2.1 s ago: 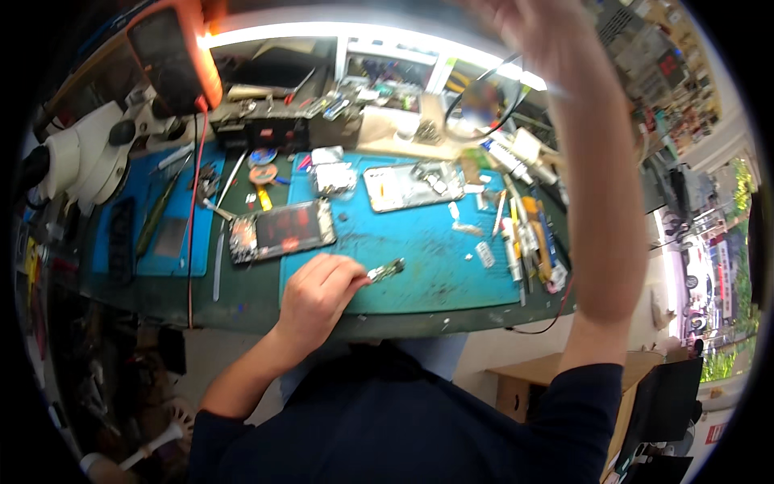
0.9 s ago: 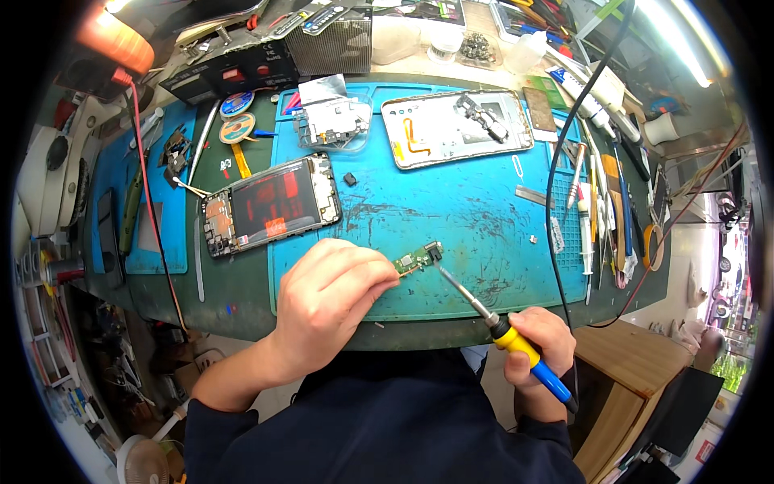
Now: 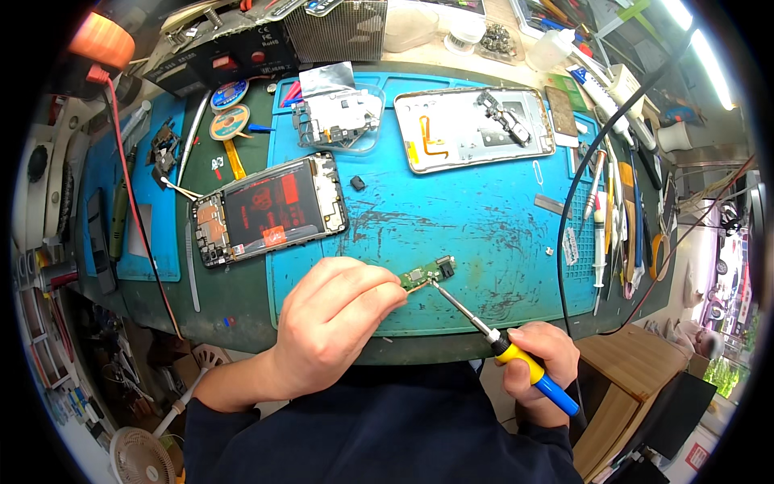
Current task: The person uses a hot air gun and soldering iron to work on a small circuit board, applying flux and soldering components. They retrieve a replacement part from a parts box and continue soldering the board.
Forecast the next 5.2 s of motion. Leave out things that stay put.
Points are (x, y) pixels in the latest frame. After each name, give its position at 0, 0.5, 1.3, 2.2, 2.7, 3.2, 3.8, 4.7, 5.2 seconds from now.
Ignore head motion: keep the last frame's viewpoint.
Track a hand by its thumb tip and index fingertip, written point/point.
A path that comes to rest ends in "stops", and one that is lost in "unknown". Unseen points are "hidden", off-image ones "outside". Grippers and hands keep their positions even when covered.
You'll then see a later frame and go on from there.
right hand: (496, 360)/(509, 334) (491, 354)/(502, 332) (485, 355)/(496, 335) (514, 364)/(527, 336) (493, 358)/(505, 337) (489, 355)/(498, 336) (510, 365)/(526, 337) (491, 356)/(501, 335) (490, 357)/(499, 334)

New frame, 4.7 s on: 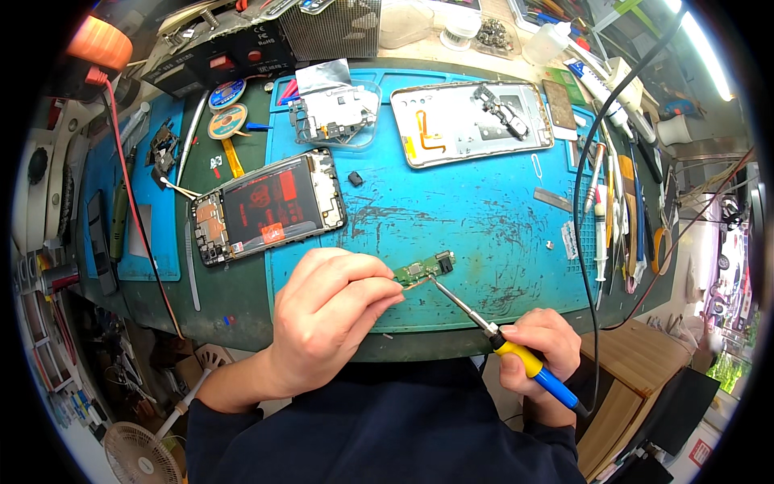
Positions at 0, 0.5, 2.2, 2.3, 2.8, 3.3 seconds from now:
soldering iron with yellow and blue handle: (504, 345) (501, 345) (501, 339) (501, 339) (524, 339) (507, 343)
right hand: (493, 352)/(503, 330) (491, 353)/(501, 330) (490, 351)/(500, 323) (490, 351)/(500, 323) (520, 355)/(529, 324) (497, 349)/(505, 326)

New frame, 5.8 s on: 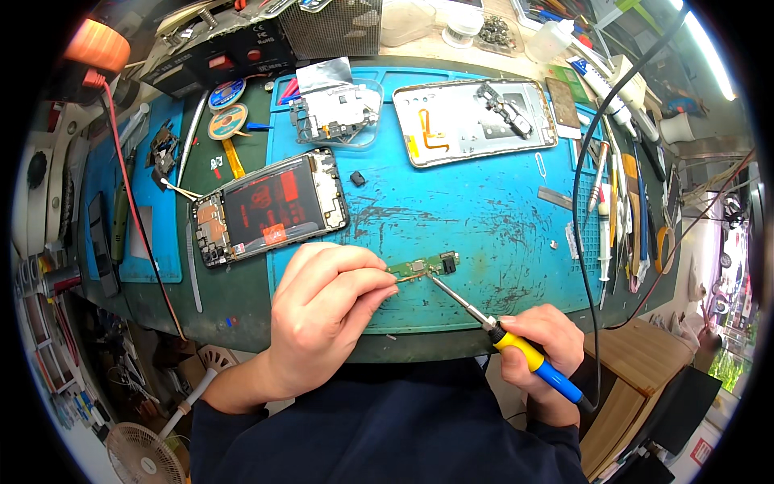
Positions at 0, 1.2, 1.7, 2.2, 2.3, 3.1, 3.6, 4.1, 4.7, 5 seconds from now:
soldering iron with yellow and blue handle: (504, 339) (501, 340) (503, 340) (525, 335) (526, 333) (503, 341) (499, 343) (497, 344) (509, 342) (502, 343)
right hand: (493, 346)/(501, 321) (491, 347)/(501, 320) (490, 347)/(499, 319) (516, 353)/(524, 319) (520, 351)/(527, 316) (492, 348)/(500, 321) (488, 352)/(493, 326) (488, 351)/(494, 326) (495, 354)/(504, 325) (490, 355)/(497, 327)

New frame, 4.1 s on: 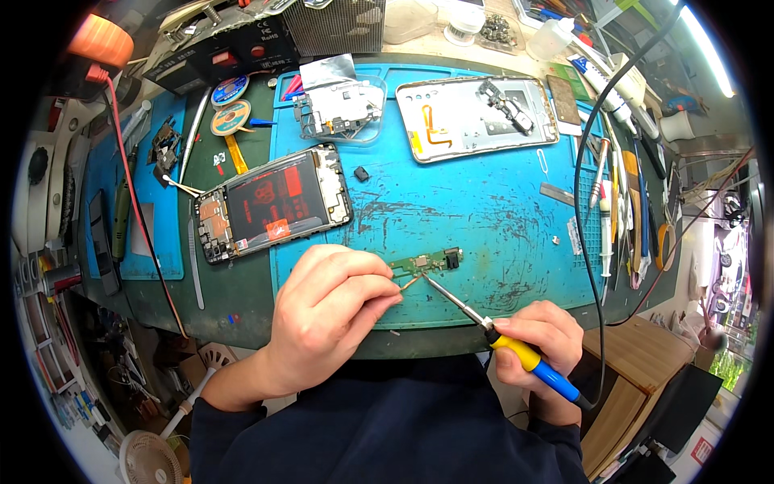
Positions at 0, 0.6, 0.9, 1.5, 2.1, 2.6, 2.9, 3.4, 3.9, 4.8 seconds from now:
soldering iron with yellow and blue handle: (501, 340) (512, 338) (505, 339) (499, 340) (494, 344) (521, 342) (512, 342) (502, 340) (502, 336) (539, 324)
copper desoldering braid strip: (412, 283) (413, 282) (412, 282) (411, 282) (411, 281) (417, 292) (413, 278) (411, 276) (410, 275) (393, 274)
right hand: (491, 347)/(497, 322) (498, 350)/(508, 321) (494, 351)/(500, 322) (489, 349)/(494, 324) (486, 347)/(492, 328) (505, 357)/(519, 328) (498, 354)/(511, 326) (488, 350)/(497, 322) (489, 344)/(497, 317) (539, 350)/(545, 307)

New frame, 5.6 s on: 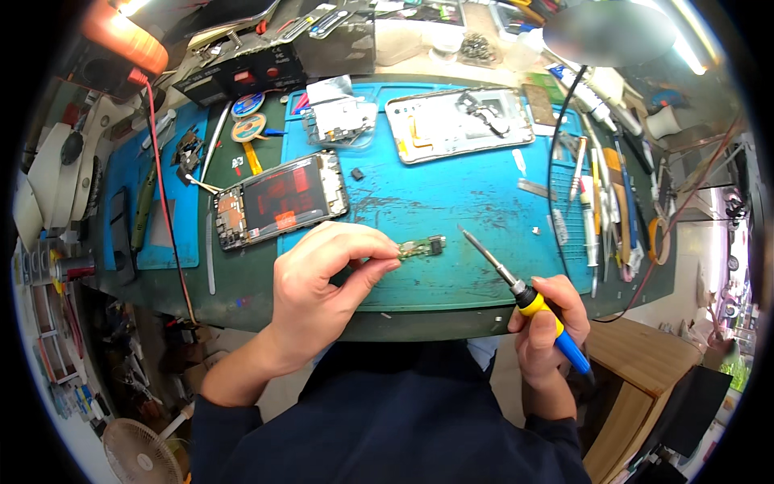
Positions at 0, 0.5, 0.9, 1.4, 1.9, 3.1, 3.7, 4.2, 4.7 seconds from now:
soldering iron with yellow and blue handle: (531, 304) (753, 232) hidden hidden hidden hidden hidden hidden hidden
large clear compartment parts box: hidden hidden hidden hidden hidden (241, 282) (249, 276) (246, 284) (292, 326)
left hand: (389, 262)/(388, 253) (444, 197)/(436, 187) (306, 332)/(301, 336) (238, 333)/(237, 336) (296, 324)/(286, 309) (244, 278)/(217, 268) (222, 262)/(219, 257) (214, 263)/(212, 259) (244, 341)/(242, 319)

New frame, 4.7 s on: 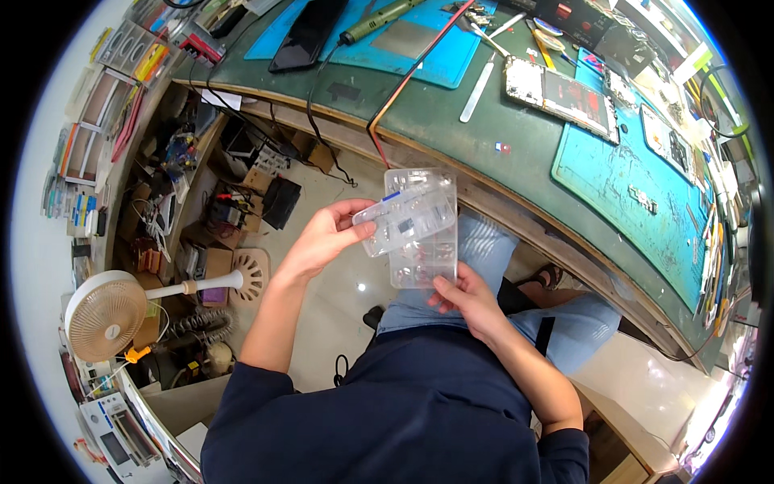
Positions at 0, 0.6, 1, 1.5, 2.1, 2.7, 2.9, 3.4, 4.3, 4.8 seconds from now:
small clear parts box with blue latch: (405, 218) (402, 210) (404, 213) (419, 218) (411, 209) (397, 207) (397, 208) (410, 209) (399, 164) hidden
large clear compartment parts box: (422, 242) (446, 265) (445, 266) (443, 269) (442, 262) (436, 254) (435, 255) (429, 252) (413, 196) hidden
left hand: (374, 224)/(375, 204) (368, 225)/(369, 206) (376, 231)/(375, 214) (399, 243)/(402, 218) (376, 230)/(399, 213) (371, 228)/(390, 207) (370, 228)/(391, 208) (383, 228)/(387, 203) (386, 166)/(377, 145) (407, 140)/(406, 137)
right hand: (437, 277)/(430, 270) (462, 315)/(452, 302) (458, 322)/(450, 306) (454, 330)/(448, 303) (460, 319)/(450, 301) (448, 313)/(443, 295) (448, 313)/(442, 295) (434, 290)/(432, 272) (472, 241)/(477, 226) (486, 229)/(474, 228)

